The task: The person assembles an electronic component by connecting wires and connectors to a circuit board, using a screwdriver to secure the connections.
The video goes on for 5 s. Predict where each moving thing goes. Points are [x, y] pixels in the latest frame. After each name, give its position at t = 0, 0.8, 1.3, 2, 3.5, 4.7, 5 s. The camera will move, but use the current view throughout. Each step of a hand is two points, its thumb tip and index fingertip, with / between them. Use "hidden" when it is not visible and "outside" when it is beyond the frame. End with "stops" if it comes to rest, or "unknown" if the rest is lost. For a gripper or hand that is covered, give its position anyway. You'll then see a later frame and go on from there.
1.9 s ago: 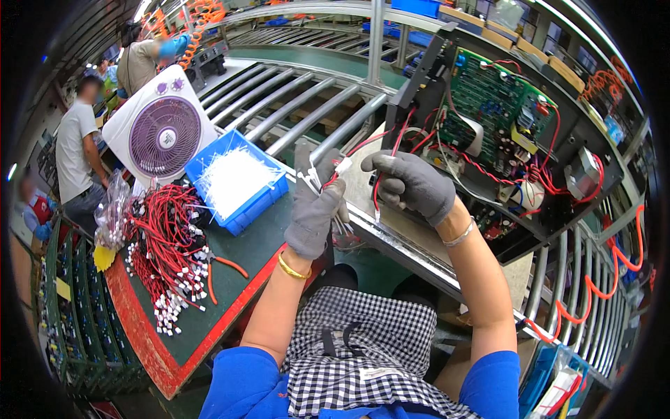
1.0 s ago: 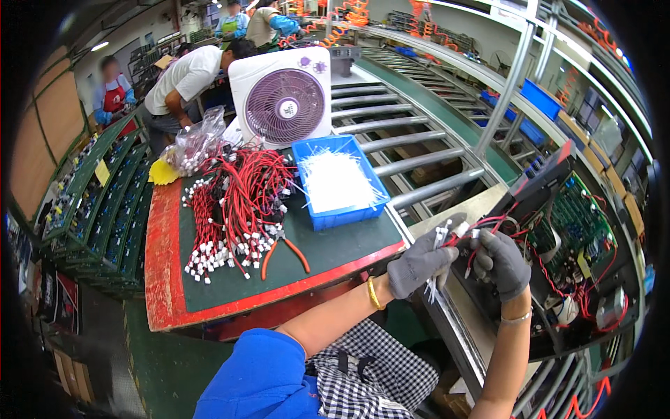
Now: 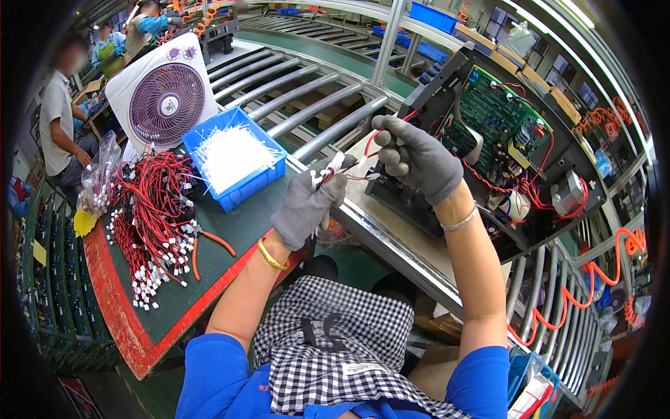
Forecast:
red and black wire harness with white connectors: [333, 174] [335, 165] [339, 162] [350, 170] [359, 191] [375, 205] [367, 194]
bunch of white cable ties: [316, 182] [322, 171] [324, 169] [330, 178] [350, 210] [353, 192] [357, 179]
left hand: [341, 174]/[348, 165] [356, 163]/[358, 160] [362, 160]/[360, 157] [358, 171]/[356, 167] [370, 192]/[374, 193] [384, 167]/[383, 181] [385, 164]/[378, 162]
right hand: [392, 118]/[375, 124] [373, 133]/[367, 146] [368, 143]/[369, 158] [370, 136]/[374, 157] [400, 155]/[395, 169] [417, 150]/[397, 158] [420, 138]/[397, 146]

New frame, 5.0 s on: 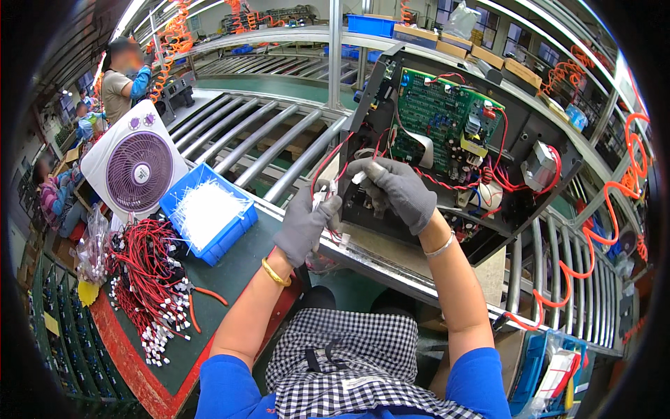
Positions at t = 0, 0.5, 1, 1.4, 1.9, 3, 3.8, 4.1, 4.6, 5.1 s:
red and black wire harness with white connectors: [331, 227] [328, 212] [335, 193] [336, 188] [339, 191] [342, 214] [353, 218] [364, 240] [404, 244] [415, 253]
bunch of white cable ties: [317, 215] [313, 200] [317, 199] [314, 196] [318, 197] [320, 198] [326, 199] [355, 263] [353, 257] [395, 261]
left hand: [339, 196]/[336, 193] [336, 190]/[338, 184] [339, 191]/[342, 185] [336, 189]/[340, 186] [340, 190]/[342, 186] [342, 186]/[346, 189] [346, 188]/[352, 187] [357, 205]/[368, 204] [367, 241]/[369, 225] [394, 258]/[418, 240]
right hand: [367, 161]/[349, 173] [351, 154]/[350, 173] [346, 148]/[351, 170] [355, 164]/[347, 167] [354, 167]/[349, 168] [354, 174]/[349, 171] [368, 186]/[362, 177] [375, 269]/[378, 239] [423, 251]/[404, 267] [431, 247]/[413, 269]

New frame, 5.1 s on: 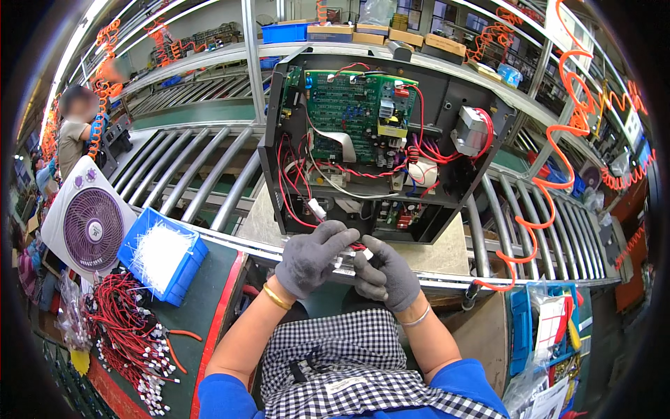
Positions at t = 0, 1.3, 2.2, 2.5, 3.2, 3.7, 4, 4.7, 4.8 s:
red and black wire harness with white connectors: [356, 247] [364, 235] [369, 193] [380, 189] [388, 175] [388, 182] [379, 182] [380, 185] [385, 186]
bunch of white cable ties: [338, 260] [345, 248] [332, 196] [354, 181] [342, 193] [331, 198] [289, 179] [322, 206] [279, 185]
left hand: [337, 257]/[354, 234] [342, 242]/[359, 222] [357, 191]/[355, 178] [361, 181]/[354, 178] [366, 190]/[363, 186] [352, 186]/[355, 172] [292, 180]/[301, 163] [331, 204]/[338, 203] [293, 181]/[302, 173]
right hand: [371, 237]/[358, 264] [382, 218]/[373, 244] [371, 221]/[371, 207] [386, 198]/[386, 192] [389, 173]/[387, 178] [389, 178]/[384, 178] [391, 174]/[388, 171] [387, 166]/[390, 175] [387, 166]/[391, 175]

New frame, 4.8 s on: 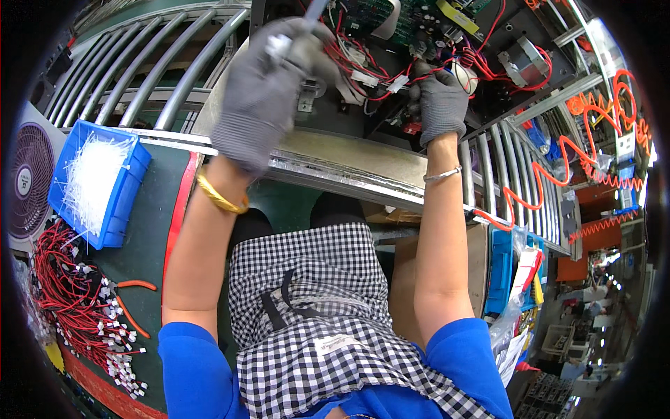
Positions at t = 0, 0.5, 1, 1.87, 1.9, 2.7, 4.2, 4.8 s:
red and black wire harness with white connectors: [403, 82] [398, 81] [396, 79] [394, 67] [395, 67] [387, 65] [393, 77] [393, 77]
bunch of white cable ties: [281, 44] [239, 30] [239, 47] [245, 46] [248, 45] [242, 45] [340, 189] [329, 153]
white cable tie: hidden hidden hidden hidden hidden hidden [363, 178] [360, 97]
left hand: [309, 39]/[320, 33] [256, 3]/outside [267, 26]/[241, 23] [268, 29]/[246, 20] [266, 30]/[245, 20] [260, 32]/[240, 24] [368, 183]/[368, 186] [337, 85]/[318, 89]
right hand: [414, 60]/[412, 71] [416, 59]/[414, 69] [411, 58]/[410, 71] [413, 58]/[396, 62] [411, 57]/[395, 63] [403, 53]/[394, 56] [386, 170]/[381, 160] [351, 125]/[362, 116]

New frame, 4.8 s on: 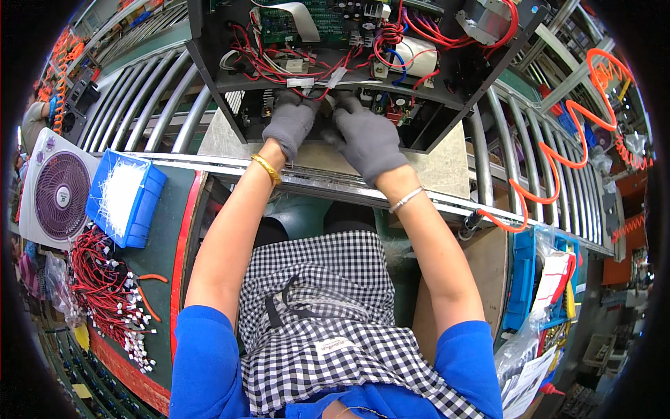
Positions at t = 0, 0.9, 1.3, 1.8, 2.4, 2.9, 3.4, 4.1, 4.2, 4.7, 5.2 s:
bunch of white cable ties: [313, 161] [304, 120] [307, 119] [310, 119] [314, 119] [315, 162] [321, 164] [305, 164] [303, 161] [321, 129] [317, 112]
white cable tie: [333, 103] [382, 106] [361, 100] [355, 99] [350, 101] [352, 106] [349, 105] [344, 105] [339, 104] [335, 106] hidden
white cable tie: hidden hidden hidden hidden hidden hidden hidden hidden hidden [327, 126] [355, 132]
left hand: [318, 94]/[307, 100] [335, 105]/[318, 100] [339, 107]/[321, 110] [347, 112]/[338, 117] [329, 111]/[321, 113] [336, 109]/[345, 111] [334, 104]/[336, 108] [334, 113]/[325, 131] [332, 120]/[318, 116] [322, 128]/[318, 117] [340, 113]/[315, 112]
right hand: [327, 132]/[340, 121] [399, 123]/[411, 121] [369, 110]/[382, 107] [356, 110]/[369, 103] [349, 115]/[361, 108] [357, 123]/[361, 113] [350, 120]/[359, 113] [344, 124]/[347, 116] [326, 139]/[328, 129] [324, 133]/[332, 125] [382, 160]/[384, 161]

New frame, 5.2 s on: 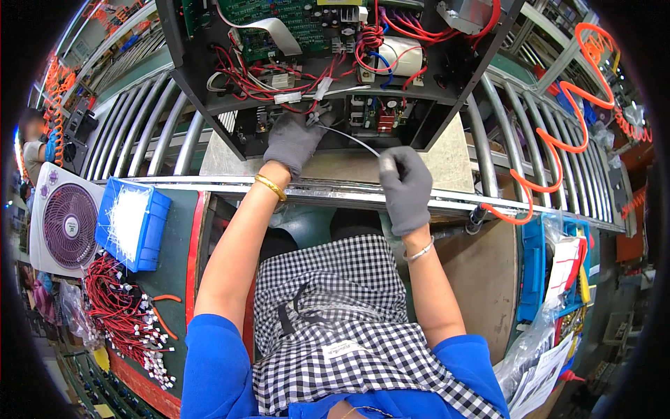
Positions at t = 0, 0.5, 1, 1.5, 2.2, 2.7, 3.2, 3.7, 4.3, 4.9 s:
bunch of white cable ties: [311, 120] [313, 128] [315, 136] [317, 143] [312, 172] [315, 174] [306, 172] hidden hidden hidden
white cable tie: [351, 137] [364, 137] [353, 129] [350, 124] [346, 115] [339, 113] [336, 113] [358, 108] [361, 115] [359, 125]
left hand: [334, 119]/[310, 120] [339, 110]/[314, 108] [335, 112]/[314, 104] [326, 125]/[314, 115] [315, 108]/[320, 122] [323, 109]/[324, 112] [334, 120]/[328, 125] [332, 112]/[318, 102] [336, 109]/[320, 103] [332, 114]/[320, 109]
right hand: [379, 163]/[382, 164] [376, 177]/[385, 177] [365, 164]/[376, 164] [363, 146]/[370, 143] [352, 126]/[357, 120] [347, 127]/[352, 120] [346, 125]/[352, 120] [376, 113]/[368, 110] [380, 120]/[362, 119] [352, 113]/[361, 133]

